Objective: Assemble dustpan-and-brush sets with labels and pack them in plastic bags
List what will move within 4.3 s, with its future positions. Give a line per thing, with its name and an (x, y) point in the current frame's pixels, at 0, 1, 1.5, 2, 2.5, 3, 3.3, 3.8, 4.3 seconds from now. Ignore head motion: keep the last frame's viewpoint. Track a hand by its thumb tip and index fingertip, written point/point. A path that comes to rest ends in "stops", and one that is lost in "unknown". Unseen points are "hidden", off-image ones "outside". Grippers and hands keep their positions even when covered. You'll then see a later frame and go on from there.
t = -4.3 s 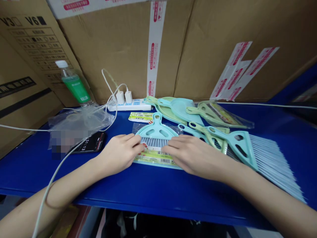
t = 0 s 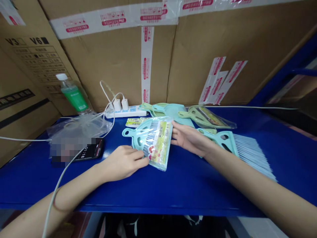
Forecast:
bagged blue dustpan-and-brush set: (153, 141) hidden hidden (210, 113) stops
light blue dustpan: (175, 112) (175, 112) (175, 112) (175, 112) (175, 112) (177, 112) (169, 114) (153, 134) (159, 158)
light blue hand brush: (231, 144) (231, 144) (231, 144) (231, 144) (231, 144) (237, 154) (237, 150) (224, 140) (220, 139)
left hand: (145, 161)/(143, 163) (144, 161)/(152, 157) (146, 159)/(152, 156) (148, 144)/(153, 141) (167, 125)/(174, 117) (174, 121)/(175, 123) (165, 122)/(165, 123) (145, 150)/(148, 150) (151, 173)/(156, 171)

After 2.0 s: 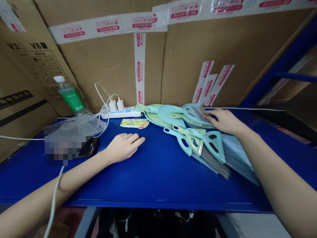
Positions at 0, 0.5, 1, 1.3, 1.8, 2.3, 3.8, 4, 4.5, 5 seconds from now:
light blue dustpan: (169, 114) (169, 114) (170, 113) (162, 115) (145, 134) (149, 156) (153, 165) stops
light blue hand brush: (221, 147) (221, 147) (221, 153) (220, 149) (208, 140) (206, 139) (155, 154) (153, 154) (151, 163) (150, 162)
left hand: (138, 143)/(143, 140) (157, 125)/(164, 118) (165, 122)/(166, 123) (155, 122)/(156, 124) (133, 148)/(137, 148) (136, 169)/(142, 167) (123, 137)/(126, 145) (124, 138)/(127, 145) (127, 142)/(130, 146) (130, 144)/(132, 148)
right hand: (202, 116)/(197, 115) (195, 138)/(196, 135) (193, 135)/(196, 137) (191, 132)/(186, 130) (176, 140)/(174, 139) (179, 144)/(171, 136) (125, 152)/(121, 143) (124, 149)/(118, 142) (143, 161)/(137, 145) (141, 166)/(134, 145)

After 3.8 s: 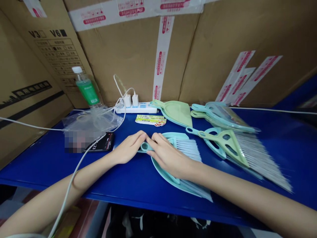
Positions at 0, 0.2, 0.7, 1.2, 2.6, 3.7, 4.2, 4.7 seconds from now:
light blue hand brush: (178, 154) (177, 155) (173, 163) (173, 162) (173, 163) (169, 160) stops
left hand: (145, 133)/(146, 142) (146, 134)/(148, 142) (150, 139)/(151, 143) (154, 142)/(154, 146) (153, 147)/(155, 147) (149, 148)/(150, 155) (147, 148)/(148, 156) (147, 148)/(147, 156)
right hand: (147, 150)/(141, 139) (147, 147)/(139, 138) (168, 161)/(158, 143) (165, 167)/(155, 142) (167, 171)/(157, 143) (208, 132)/(194, 131) (177, 127)/(172, 127) (163, 120)/(164, 123)

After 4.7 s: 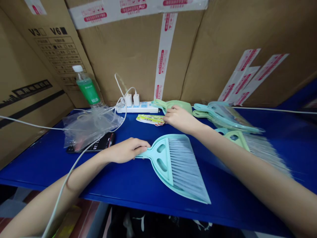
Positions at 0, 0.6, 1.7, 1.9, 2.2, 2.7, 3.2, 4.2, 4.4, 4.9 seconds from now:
light blue dustpan: (175, 167) (176, 166) (177, 166) (177, 165) (177, 165) (178, 166) (182, 174) stops
light blue hand brush: (170, 163) (171, 161) (172, 162) (172, 162) (172, 162) (172, 162) (176, 168) stops
colorful paper label: (151, 120) (182, 138) (192, 162) (193, 164) (192, 165) (191, 164) (197, 172) (197, 172) stops
left hand: (149, 149)/(148, 157) (151, 148)/(150, 156) (151, 148)/(152, 156) (151, 149)/(152, 155) (152, 148)/(152, 155) (152, 148)/(152, 156) (155, 152)/(157, 159) (147, 139)/(149, 143) (131, 128)/(134, 127) (118, 128)/(119, 125)
right hand: (164, 120)/(165, 123) (189, 152)/(181, 157) (184, 180)/(172, 143) (187, 178)/(172, 145) (184, 181)/(171, 144) (188, 140)/(176, 131) (192, 138)/(185, 142) (185, 138)/(188, 145) stops

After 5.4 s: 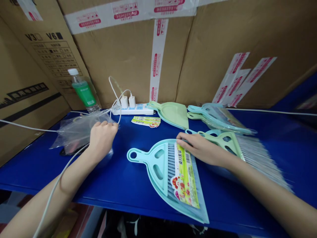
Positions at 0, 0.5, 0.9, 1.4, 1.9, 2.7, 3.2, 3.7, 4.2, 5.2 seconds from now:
light blue dustpan: (172, 177) (173, 177) (178, 180) (187, 159) (183, 160) (183, 162) (185, 165) (178, 166) (165, 168) (164, 169)
light blue hand brush: (167, 171) (167, 171) (171, 172) (182, 153) (177, 154) (177, 156) (178, 158) (171, 158) (160, 160) (159, 162)
colorful paper label: (184, 176) (188, 177) (194, 179) (205, 160) (198, 160) (199, 162) (202, 166) (193, 166) (176, 168) (172, 167)
clear plastic bag: (84, 128) (102, 126) (116, 130) (118, 133) (130, 146) (130, 148) (135, 148) (141, 155) (140, 160) (140, 159)
left hand: (110, 129)/(113, 132) (127, 142)/(129, 144) (131, 148)/(136, 152) (140, 155)/(142, 157) (137, 157)/(145, 159) (138, 156)/(137, 160) (139, 151)/(142, 155) (144, 157)/(146, 161) (136, 146)/(141, 148) (128, 140)/(129, 143)
right hand: (173, 140)/(179, 148) (172, 143)/(181, 150) (174, 145)/(186, 149) (187, 130)/(196, 137) (183, 134)/(192, 140) (183, 138)/(194, 141) (183, 140)/(192, 143) (180, 139)/(188, 143) (168, 141)/(178, 145) (173, 134)/(179, 142)

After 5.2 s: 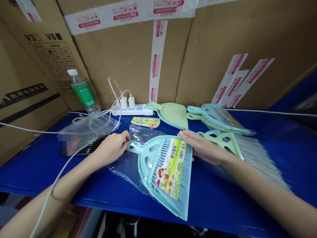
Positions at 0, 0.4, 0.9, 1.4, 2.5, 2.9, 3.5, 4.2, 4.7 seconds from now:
light blue dustpan: (164, 170) (161, 164) (160, 161) (158, 156) (149, 161) stops
light blue hand brush: (158, 163) (155, 158) (155, 156) (153, 152) (144, 154) stops
colorful paper label: (171, 168) (168, 162) (167, 158) (165, 154) (155, 160) (155, 161) (155, 161) (155, 161) (155, 164)
clear plastic bag: (140, 160) (141, 162) (142, 161) (147, 159) (154, 169) (154, 170) (154, 170) (154, 171) (155, 173)
left hand: (127, 141)/(128, 144) (124, 141)/(127, 139) (122, 139)/(126, 139) (121, 139)/(123, 140) (116, 133)/(117, 135) (127, 139)/(127, 139) (127, 139)/(126, 139) (127, 139)/(127, 139) (128, 139)/(130, 138)
right hand: (173, 135)/(178, 143) (173, 138)/(169, 135) (171, 142)/(171, 129) (175, 137)/(172, 129) (182, 155)/(172, 141) (176, 145)/(171, 140) (171, 145)/(169, 142) (171, 141)/(170, 142) (176, 142)/(177, 148)

